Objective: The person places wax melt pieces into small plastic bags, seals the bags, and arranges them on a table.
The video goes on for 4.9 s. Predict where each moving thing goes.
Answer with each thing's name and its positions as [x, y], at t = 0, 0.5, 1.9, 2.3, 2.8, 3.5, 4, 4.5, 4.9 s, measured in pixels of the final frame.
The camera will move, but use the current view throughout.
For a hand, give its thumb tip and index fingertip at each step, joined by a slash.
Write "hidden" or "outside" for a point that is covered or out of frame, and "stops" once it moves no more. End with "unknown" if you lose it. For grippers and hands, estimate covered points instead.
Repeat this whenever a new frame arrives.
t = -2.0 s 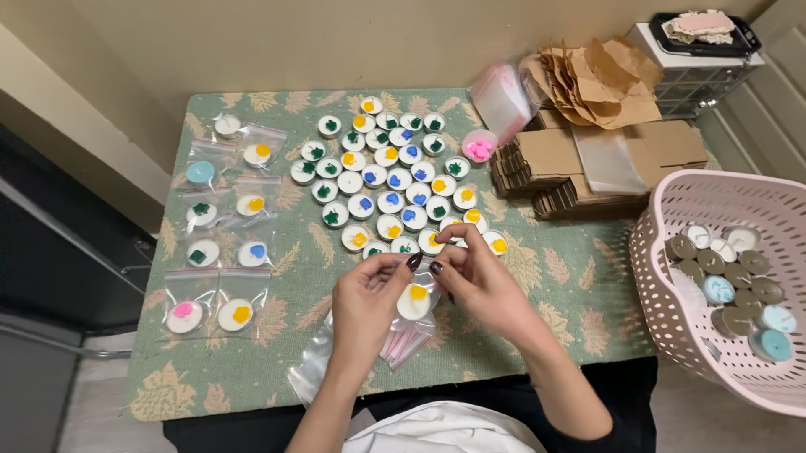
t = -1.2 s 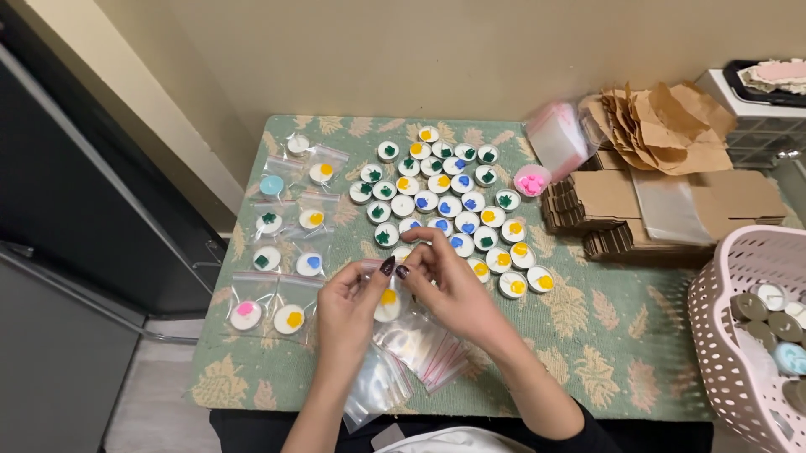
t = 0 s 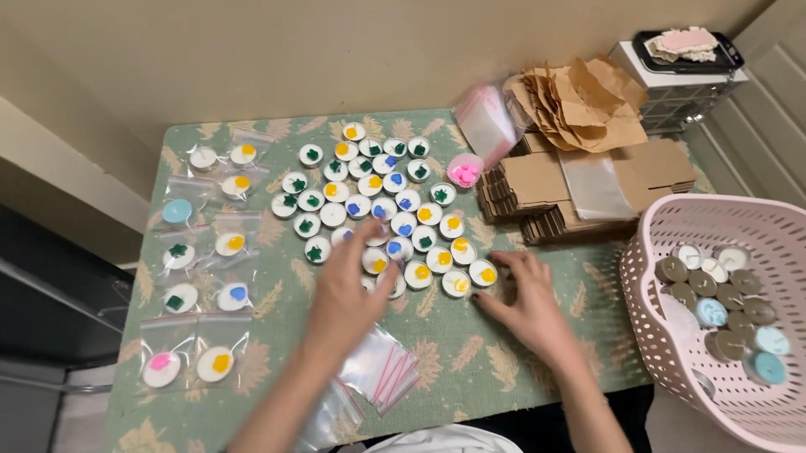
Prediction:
white tealight with yellow decoration: [484, 273] [444, 321] stops
small clear zip bag: hidden hidden [375, 348] [376, 338] [397, 323] [387, 320] [393, 329] [391, 332] [386, 314]
left hand: [395, 264]/[377, 222] [407, 336]/[403, 302] [387, 361]/[369, 317] [370, 336]/[348, 299] [408, 334]/[377, 288] [398, 331]/[365, 293] [396, 337]/[381, 307] [400, 333]/[389, 330] [408, 328]/[393, 334]
right hand: [480, 299]/[495, 255] [447, 345]/[444, 305] [438, 343]/[450, 298] [441, 344]/[427, 321] [421, 346]/[415, 291] [415, 346]/[404, 297] [412, 338]/[394, 306] [410, 324]/[410, 317] [415, 328]/[407, 310]

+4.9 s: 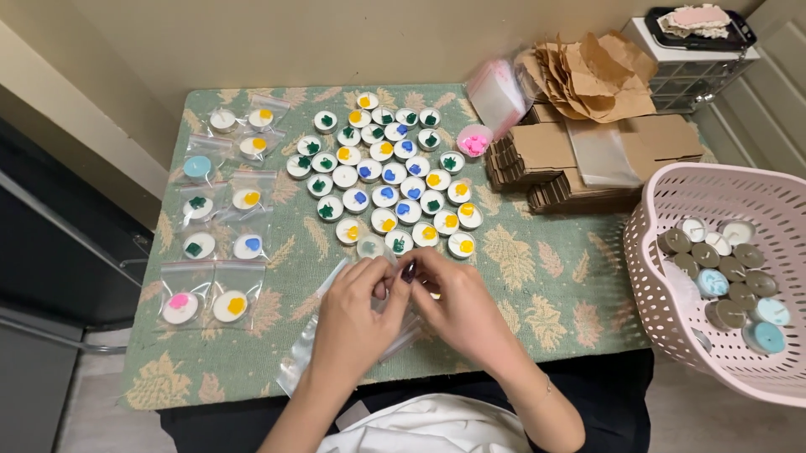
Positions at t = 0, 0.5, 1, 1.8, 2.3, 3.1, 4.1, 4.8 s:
small clear zip bag: [383, 268] [388, 275] [382, 266] [412, 304] [377, 282] [386, 289] [397, 295] [404, 301]
left hand: [404, 282]/[389, 288] [406, 283]/[394, 291] [411, 288]/[402, 290] [429, 326]/[421, 273] [391, 296]/[372, 259] [403, 304]/[385, 270] [414, 312]/[398, 271] [424, 323]/[410, 266]
right hand: [409, 281]/[403, 265] [423, 284]/[418, 272] [427, 285]/[420, 265] [428, 298]/[424, 293] [462, 290]/[459, 263] [443, 304]/[438, 269] [446, 298]/[450, 273] [440, 315]/[433, 287]

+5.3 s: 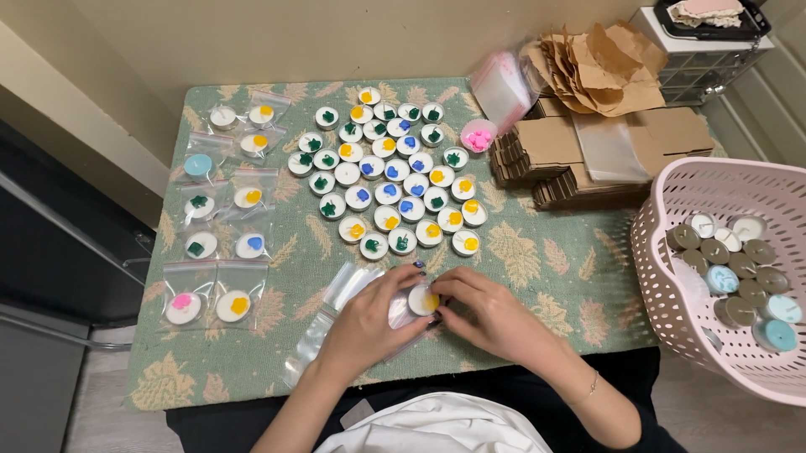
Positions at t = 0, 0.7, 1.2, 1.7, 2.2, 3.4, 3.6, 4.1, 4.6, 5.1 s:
white tealight with yellow decoration: [423, 299] [394, 309] [399, 290] [396, 294] [375, 282] [238, 135] stops
small clear zip bag: [403, 307] [403, 307] [401, 282] [396, 285] [375, 272] [241, 132] stops
small clear zip bag: hidden hidden hidden hidden hidden [363, 300] [370, 303] [398, 269] [418, 254] [399, 236]
left hand: [426, 321]/[411, 267] [418, 320]/[408, 265] [397, 252]/[400, 241] [393, 256]/[398, 249] [353, 242]/[363, 238] [307, 246]/[295, 216] [357, 290]/[348, 269] [377, 263]/[380, 255] [415, 281]/[410, 255] [392, 250]/[394, 238]
right hand: [443, 315]/[434, 291] [429, 317]/[419, 293] [425, 261]/[418, 251] [415, 251]/[420, 227] [386, 240]/[386, 239] [380, 297]/[386, 269] [389, 290]/[392, 280] [421, 279]/[413, 270] [438, 249]/[422, 246] [407, 251]/[399, 233]

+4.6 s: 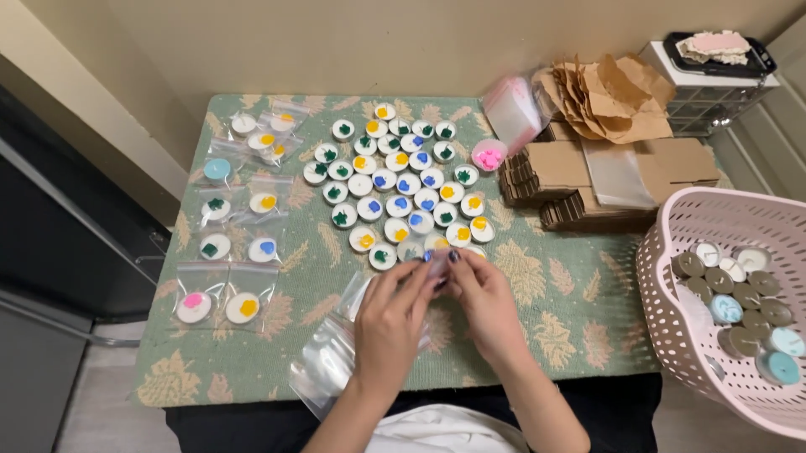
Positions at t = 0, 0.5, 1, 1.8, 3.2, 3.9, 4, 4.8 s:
small clear zip bag: [435, 264] [417, 245] [412, 250] [403, 266] [413, 287] [426, 280] [426, 279] [420, 292]
left hand: [431, 290]/[428, 264] [410, 258]/[412, 247] [409, 263]/[409, 242] [402, 273]/[387, 248] [417, 294]/[404, 295] [443, 308]/[432, 247] [442, 305]/[432, 253] [429, 311]/[430, 263]
right hand: [453, 260]/[438, 257] [425, 260]/[417, 242] [423, 270]/[418, 249] [418, 282]/[413, 264] [427, 278]/[428, 274] [448, 280]/[442, 274] [446, 283]/[447, 268] [433, 304]/[428, 296]

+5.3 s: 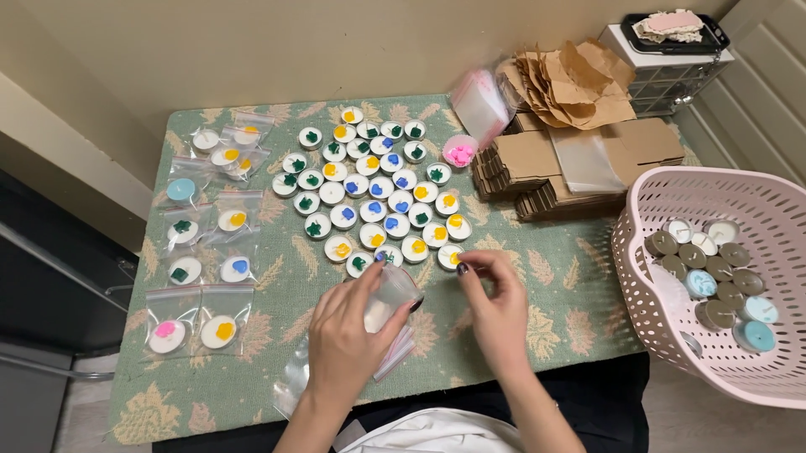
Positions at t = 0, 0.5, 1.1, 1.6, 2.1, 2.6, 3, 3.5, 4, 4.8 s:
white tealight with yellow decoration: [451, 257] [448, 262] [427, 295] [427, 298] [435, 297] [434, 299] [439, 298] [441, 297] [445, 297] [430, 299]
small clear zip bag: [392, 296] [398, 297] [400, 310] [403, 310] [408, 311] stops
left hand: [406, 309]/[379, 268] [412, 309]/[393, 270] [417, 326]/[406, 279] [422, 328]/[410, 280] stops
right hand: [463, 274]/[459, 261] [445, 281]/[451, 259] [444, 311]/[425, 299] [450, 309]/[432, 296] [453, 295]/[447, 287] [451, 299]/[446, 291] [453, 298]/[447, 291] [456, 294]/[448, 290] [449, 321]/[445, 280] [446, 312]/[438, 285]

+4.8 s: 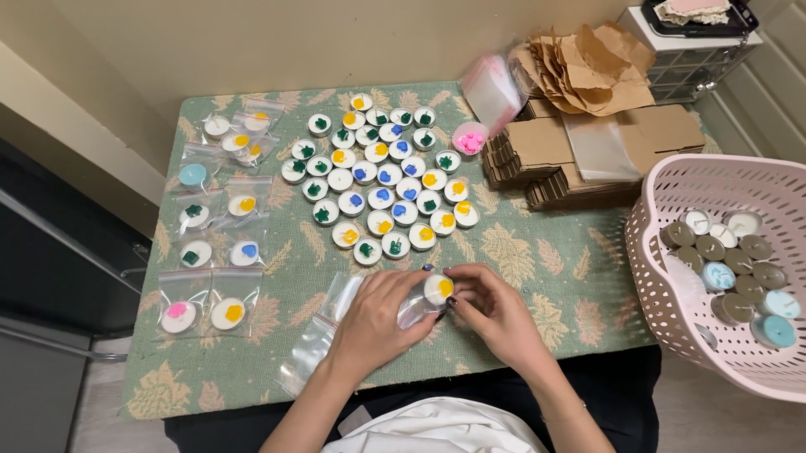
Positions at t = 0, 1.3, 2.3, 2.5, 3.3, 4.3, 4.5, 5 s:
white tealight with yellow decoration: [438, 289] [397, 312] [402, 311] [394, 304] [230, 200] [204, 165] stops
small clear zip bag: [418, 303] [409, 304] [402, 304] [393, 296] [229, 192] [204, 157] stops
bunch of empty clear zip bags: [306, 357] [306, 357] [306, 357] [306, 357] [306, 357] [334, 354] [330, 356] [300, 309]
left hand: [431, 319]/[422, 273] [425, 321]/[419, 273] [398, 277]/[400, 265] [388, 271]/[391, 266] [197, 165]/[217, 177] [356, 336]/[339, 285] [349, 380]/[309, 311] [311, 304]/[294, 293]
right hand: [455, 303]/[447, 276] [430, 304]/[432, 288] [415, 274]/[413, 248] [411, 269]/[412, 239] [424, 249]/[416, 226] [405, 300]/[402, 276] [396, 314]/[405, 277] [405, 293]/[412, 264]

